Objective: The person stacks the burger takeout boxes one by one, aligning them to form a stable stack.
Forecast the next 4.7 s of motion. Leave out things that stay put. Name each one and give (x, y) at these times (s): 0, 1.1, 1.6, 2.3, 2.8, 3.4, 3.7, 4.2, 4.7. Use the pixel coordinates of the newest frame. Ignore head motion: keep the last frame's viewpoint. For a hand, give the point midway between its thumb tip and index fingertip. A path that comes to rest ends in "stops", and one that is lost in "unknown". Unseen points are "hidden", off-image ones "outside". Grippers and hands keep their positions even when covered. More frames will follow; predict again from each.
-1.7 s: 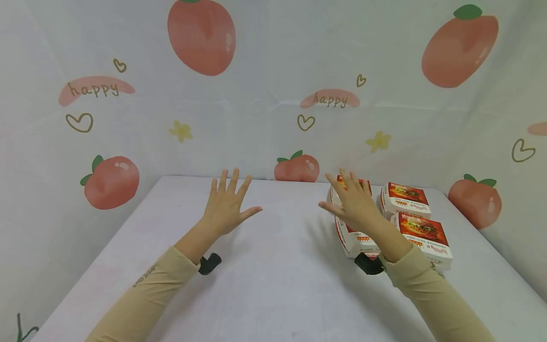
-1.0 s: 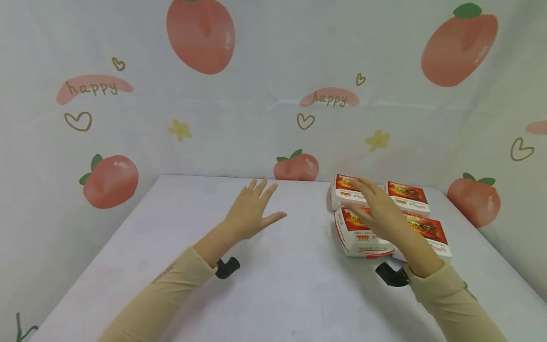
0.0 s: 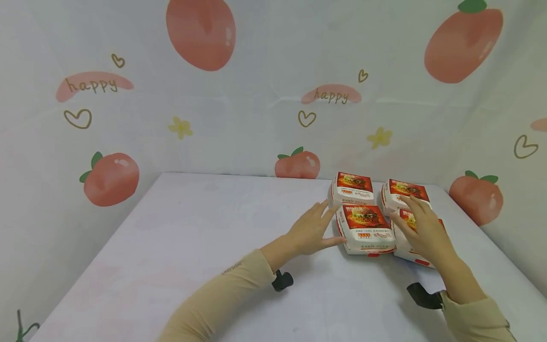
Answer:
red and white burger box: (366, 229) (367, 230) (367, 229) (367, 229) (359, 228) (324, 224) (302, 227) (291, 225) (289, 228)
left hand: (341, 223) (364, 234) (364, 234) (361, 231) (353, 230) (316, 229) (293, 230) (282, 229) (280, 230)
right hand: (396, 206) (429, 223) (429, 225) (428, 228) (426, 229) unknown

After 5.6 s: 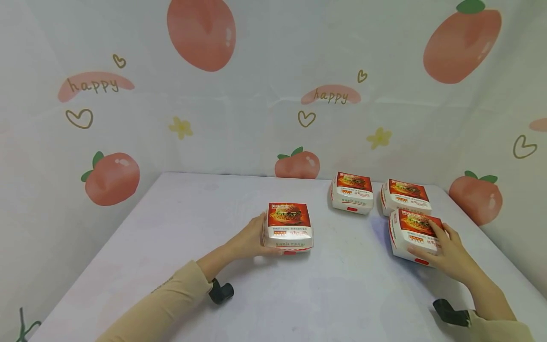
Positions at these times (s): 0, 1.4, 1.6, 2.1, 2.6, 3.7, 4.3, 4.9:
red and white burger box: hidden (410, 226) (405, 224) (390, 214) (374, 209) (336, 204) (321, 205) (307, 207)

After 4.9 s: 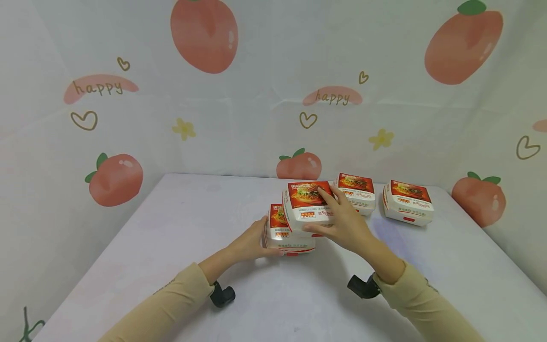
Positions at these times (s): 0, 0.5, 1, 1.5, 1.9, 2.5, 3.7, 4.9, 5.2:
red and white burger box: (309, 208) (300, 209) (296, 209) stops
left hand: (274, 234) (277, 236) (276, 235) (279, 236) (280, 235) (280, 236) (281, 234) (271, 218) (272, 217)
right hand: (310, 208) (301, 209) (295, 208) (293, 208) (291, 209) (290, 209) (291, 208) (351, 195) (375, 194)

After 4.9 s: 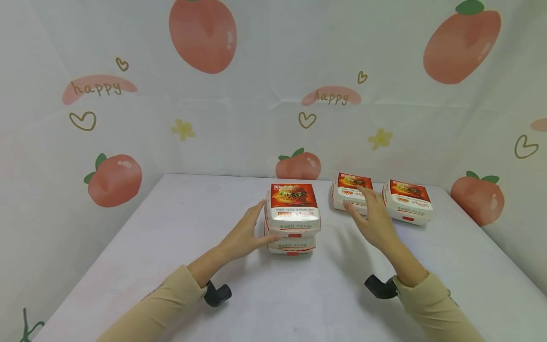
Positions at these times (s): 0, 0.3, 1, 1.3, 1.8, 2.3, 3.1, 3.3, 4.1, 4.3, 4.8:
red and white burger box: (408, 201) (408, 201) (408, 201) (408, 201) (407, 202) (408, 202) (410, 198) (410, 197) (408, 189) (406, 185) (399, 181)
right hand: (350, 195) (375, 194) (421, 201) (424, 201) (421, 202) (419, 202) unknown

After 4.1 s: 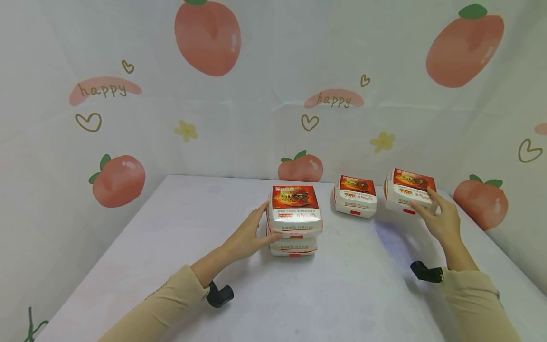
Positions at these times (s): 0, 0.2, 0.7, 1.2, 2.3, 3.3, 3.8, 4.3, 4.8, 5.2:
red and white burger box: (410, 191) (408, 187) (401, 183) (390, 179) (365, 175) (342, 175) (327, 181) (316, 184) (306, 186) (302, 186)
right hand: (423, 194) (421, 192) (414, 187) (403, 184) (380, 182) (355, 183) (340, 186) (328, 190) (318, 192) (312, 192)

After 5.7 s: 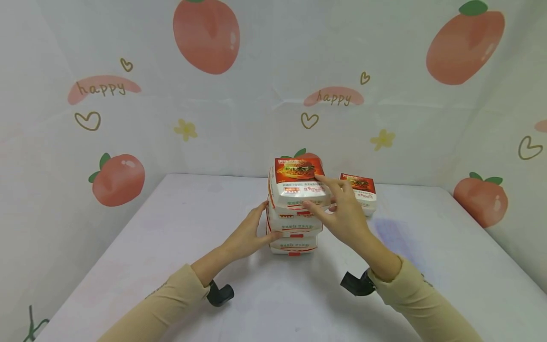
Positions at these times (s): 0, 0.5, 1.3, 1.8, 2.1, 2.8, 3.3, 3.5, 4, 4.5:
right hand: (307, 191) (306, 192) (306, 192) (306, 191) (308, 190) (341, 179) (367, 178) (373, 181) (376, 191) (375, 194)

